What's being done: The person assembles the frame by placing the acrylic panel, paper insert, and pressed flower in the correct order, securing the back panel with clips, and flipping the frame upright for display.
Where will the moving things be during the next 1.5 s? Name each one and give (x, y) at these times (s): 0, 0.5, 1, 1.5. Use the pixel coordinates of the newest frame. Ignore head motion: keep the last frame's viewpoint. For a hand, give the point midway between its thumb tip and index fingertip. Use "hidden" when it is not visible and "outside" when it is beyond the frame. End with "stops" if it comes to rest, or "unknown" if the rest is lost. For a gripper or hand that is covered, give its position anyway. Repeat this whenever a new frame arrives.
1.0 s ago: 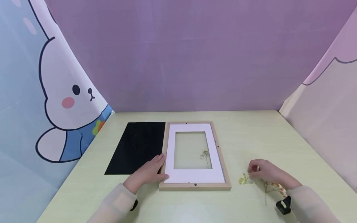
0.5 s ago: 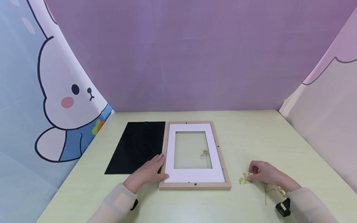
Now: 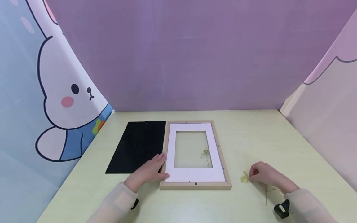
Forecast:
yellow pressed flower sprig: (245, 178) (247, 180) (246, 174) (240, 159)
right hand: (250, 179) (250, 179) (249, 173) (242, 163)

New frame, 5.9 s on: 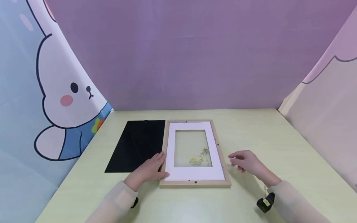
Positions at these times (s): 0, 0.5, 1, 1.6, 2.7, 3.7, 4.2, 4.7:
orange pressed flower sprig: (266, 188) (266, 188) (266, 188) (268, 182) (258, 178) (254, 166) (250, 159) (242, 151)
right hand: (229, 160) (248, 162) (263, 169) (268, 183) (265, 186) (261, 171) (253, 165) (247, 159)

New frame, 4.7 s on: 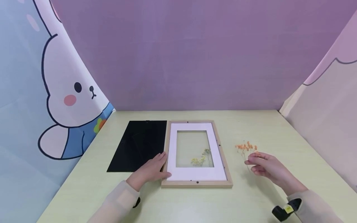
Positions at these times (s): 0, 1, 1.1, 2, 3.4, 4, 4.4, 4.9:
orange pressed flower sprig: (246, 150) (218, 136) (216, 135) (196, 136) (189, 146) stops
right hand: (249, 159) (217, 146) (215, 145) (195, 145) (188, 153) (189, 152) (191, 151) (193, 149)

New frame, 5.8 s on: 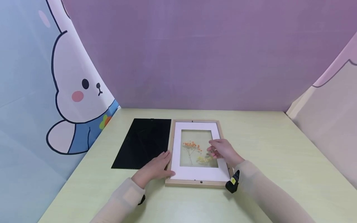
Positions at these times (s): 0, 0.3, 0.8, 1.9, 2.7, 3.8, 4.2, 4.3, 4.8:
right hand: (209, 143) (214, 144) (216, 145) (224, 147) (225, 151) stops

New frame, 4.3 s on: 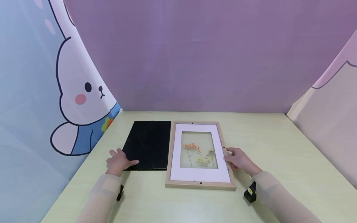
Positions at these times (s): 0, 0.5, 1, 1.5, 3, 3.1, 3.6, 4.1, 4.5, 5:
black frame back panel: (145, 145) (145, 145) (145, 143) (145, 142) (149, 134) (151, 133) (165, 128) (183, 131) (193, 134) hidden
left hand: (125, 157) (124, 158) (123, 159) (116, 154) (120, 147) (121, 146) (135, 142) (153, 143) (164, 146) unknown
right hand: (224, 154) (224, 154) (224, 154) (224, 154) (224, 153) (224, 153) (225, 154) (226, 149) (221, 145) unknown

